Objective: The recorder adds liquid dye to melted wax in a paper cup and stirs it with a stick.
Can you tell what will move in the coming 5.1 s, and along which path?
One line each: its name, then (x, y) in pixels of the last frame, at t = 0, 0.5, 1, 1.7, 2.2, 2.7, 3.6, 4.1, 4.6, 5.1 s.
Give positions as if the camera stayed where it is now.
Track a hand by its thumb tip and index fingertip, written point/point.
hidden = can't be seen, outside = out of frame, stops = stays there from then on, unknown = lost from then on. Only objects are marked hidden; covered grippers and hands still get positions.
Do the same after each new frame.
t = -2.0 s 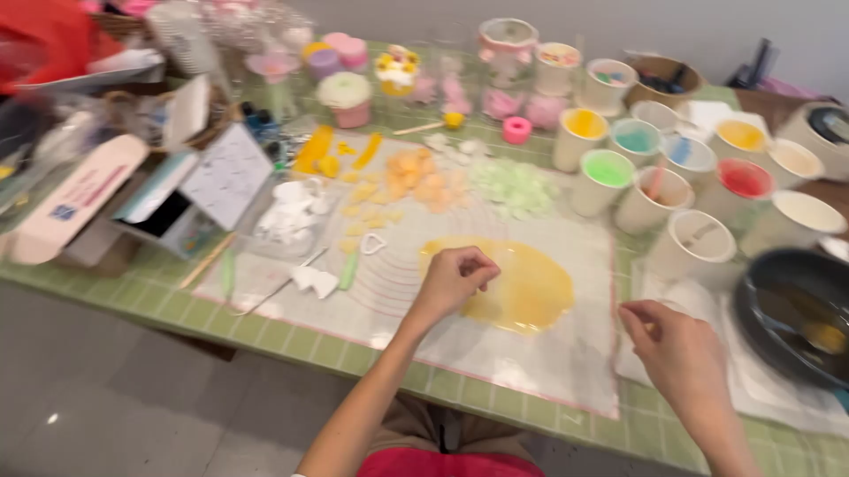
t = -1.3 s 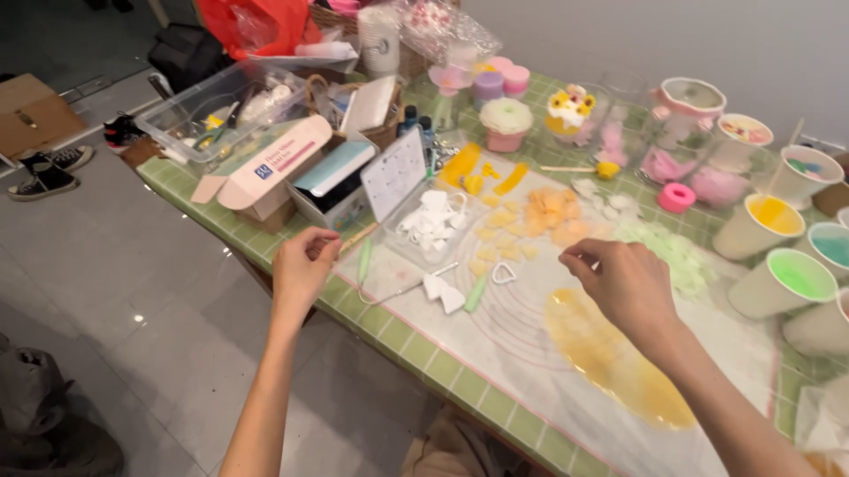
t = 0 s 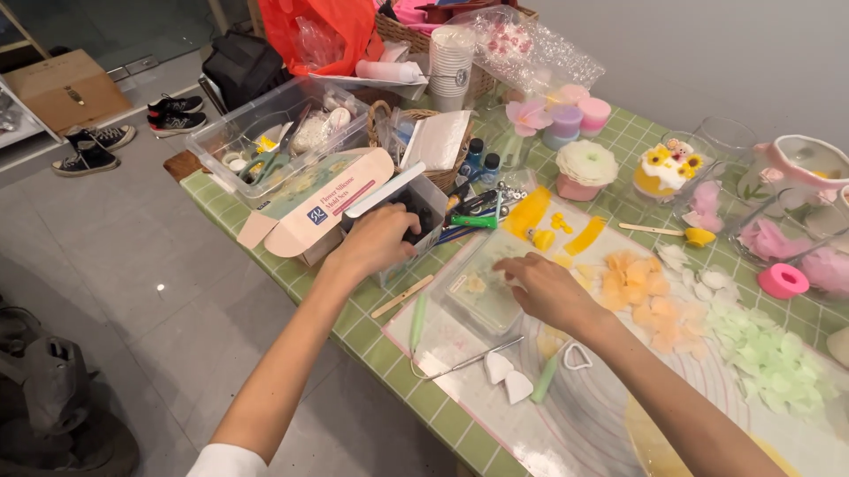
small black dye bottle: hidden hidden (409, 227) (401, 216) (508, 281) outside outside outside outside outside
black bottle cap: hidden hidden hidden hidden (532, 249) outside outside outside outside outside
left hand: (410, 247)/(413, 232) (396, 206)/(397, 198) (416, 203)/(393, 206) (401, 205)/(406, 197) (517, 242)/(534, 223) (714, 432)/(755, 442) outside outside outside outside
right hand: (519, 290)/(498, 269) (465, 278)/(416, 234) (471, 279)/(421, 239) (466, 280)/(423, 241) (553, 263)/(532, 243) outside outside outside outside outside

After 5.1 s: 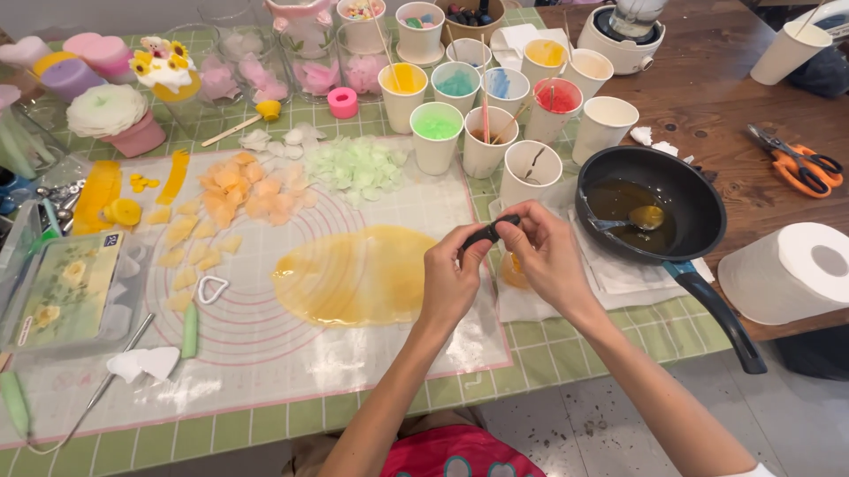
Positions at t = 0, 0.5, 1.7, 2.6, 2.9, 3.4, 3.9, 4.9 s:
small black dye bottle: (478, 238) (477, 256) (488, 253) (513, 236) (509, 236) (506, 238) (506, 239) (492, 238)
black bottle cap: (507, 223) (498, 242) (546, 230) (573, 272) (571, 273) (568, 270) (565, 268) (527, 238)
left hand: (487, 240)/(487, 229) (470, 239)/(491, 262) (478, 237)/(501, 263) (532, 237)/(517, 239) (527, 237)/(514, 241) (523, 239)/(510, 245) (522, 238)/(510, 246) (496, 240)/(506, 230)
right hand: (501, 230)/(502, 226) (501, 242)/(494, 232) (544, 247)/(539, 222) (573, 273)/(568, 265) (570, 273)/(566, 266) (565, 270)/(563, 262) (562, 269)/(560, 260) (532, 247)/(530, 234)

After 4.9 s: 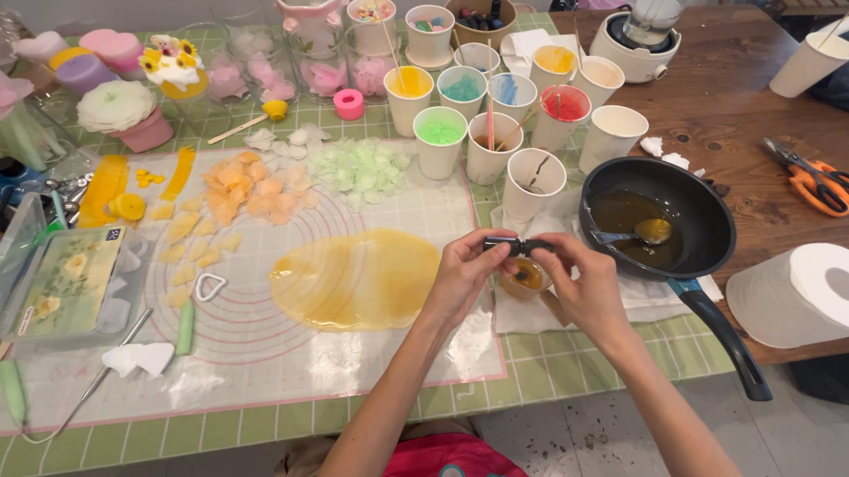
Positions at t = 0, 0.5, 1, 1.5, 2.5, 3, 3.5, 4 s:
small black dye bottle: (500, 245) (481, 234) (483, 231) (511, 209) (498, 205) stops
black bottle cap: (536, 246) (510, 229) (511, 224) (527, 195) hidden hidden hidden hidden
thin wooden stirring stick: (578, 46) (578, 46) (578, 46) (578, 46) (593, 55) (650, 13) (559, 155) (510, 264)
left hand: (504, 247)/(514, 237) (474, 234)/(488, 225) (479, 234)/(489, 222) (506, 226)/(511, 198) (507, 192)/(508, 169) (513, 161)/(508, 146) (570, 173)/(575, 147) (507, 216)/(516, 207)
right hand: (541, 256)/(539, 242) (537, 227)/(527, 196) (506, 236)/(507, 200) (517, 206)/(522, 189) (584, 73)/(593, 53) outside (547, 189)/(553, 178) (535, 268)/(555, 213)

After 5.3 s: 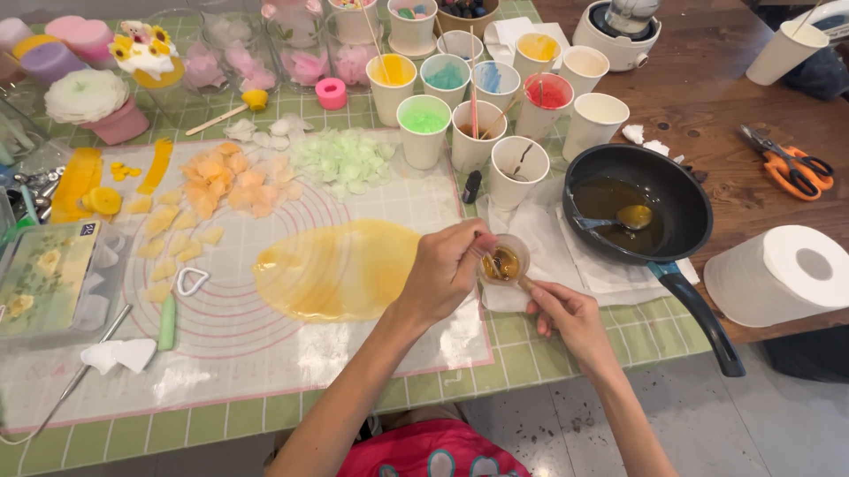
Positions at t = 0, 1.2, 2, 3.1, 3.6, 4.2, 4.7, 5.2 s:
right hand: (538, 291)/(527, 283) (531, 296)/(522, 285) (532, 296)/(523, 284) (532, 295)/(523, 283) (536, 288)/(524, 279) (456, 302)/(466, 311) (537, 269)/(542, 267) (530, 279)/(519, 295)

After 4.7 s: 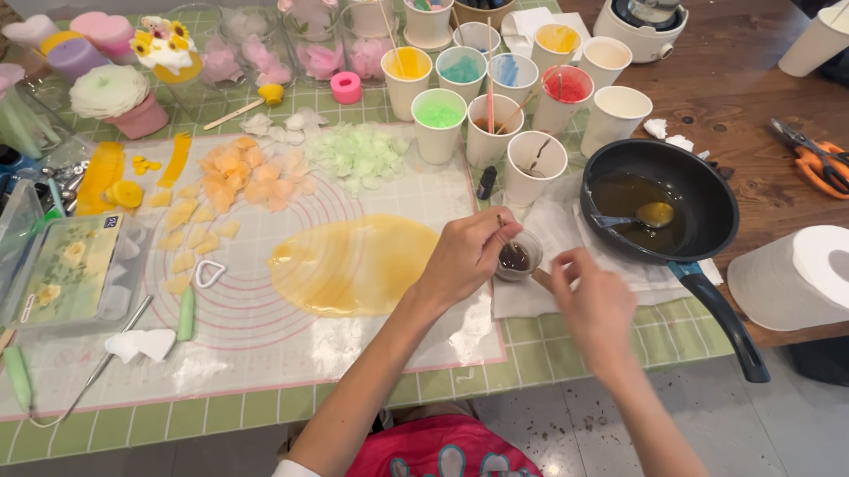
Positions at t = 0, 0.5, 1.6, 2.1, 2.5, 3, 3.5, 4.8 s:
thin wooden stirring stick: (508, 237) (511, 239) (505, 245) (499, 243) (502, 248) (489, 238) (464, 219) (506, 238)
left hand: (514, 227)/(510, 230) (519, 228)/(514, 229) (512, 234)/(509, 238) (505, 230)/(500, 238) (504, 237)/(503, 244) (481, 226)/(484, 232) (440, 197)/(454, 216) (520, 230)/(512, 236)
right hand: (556, 266)/(561, 263) (549, 276)/(537, 292) (546, 293)/(533, 299) (547, 292)/(533, 299) (548, 290)/(534, 299) (551, 286)/(536, 293) (552, 283)/(537, 289) (549, 282)/(531, 295)

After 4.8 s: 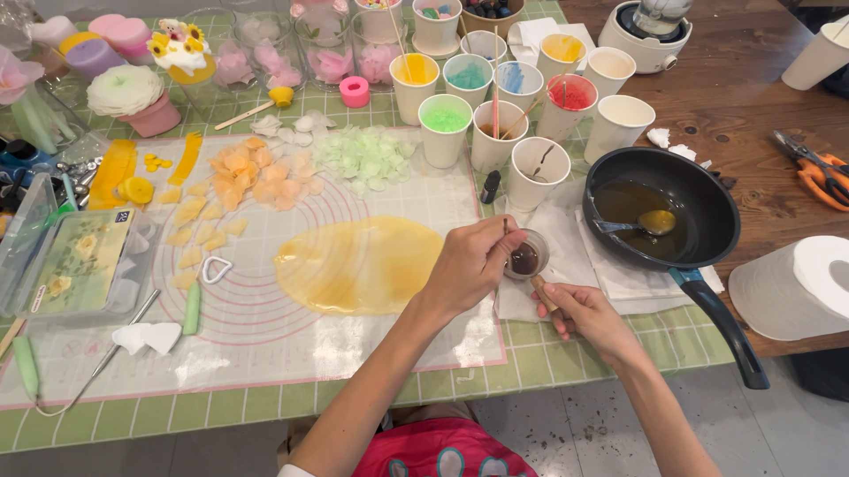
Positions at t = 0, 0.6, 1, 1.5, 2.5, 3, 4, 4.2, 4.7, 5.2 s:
thin wooden stirring stick: (508, 242) (514, 232) (517, 223) (527, 210) (522, 213) (515, 215) (513, 221) (510, 221) stops
left hand: (522, 234)/(514, 240) (526, 219)/(521, 221) (532, 212)/(525, 221) (539, 200)/(539, 198) (534, 203)/(526, 209) (525, 201)/(531, 202) (520, 200)/(518, 205) (519, 199)/(518, 207) (517, 211)/(516, 217) (522, 214)/(514, 219)
right hand: (550, 288)/(532, 301) (554, 283)/(535, 295) (556, 282)/(537, 295) (554, 278)/(544, 282) (552, 280)/(531, 292) stops

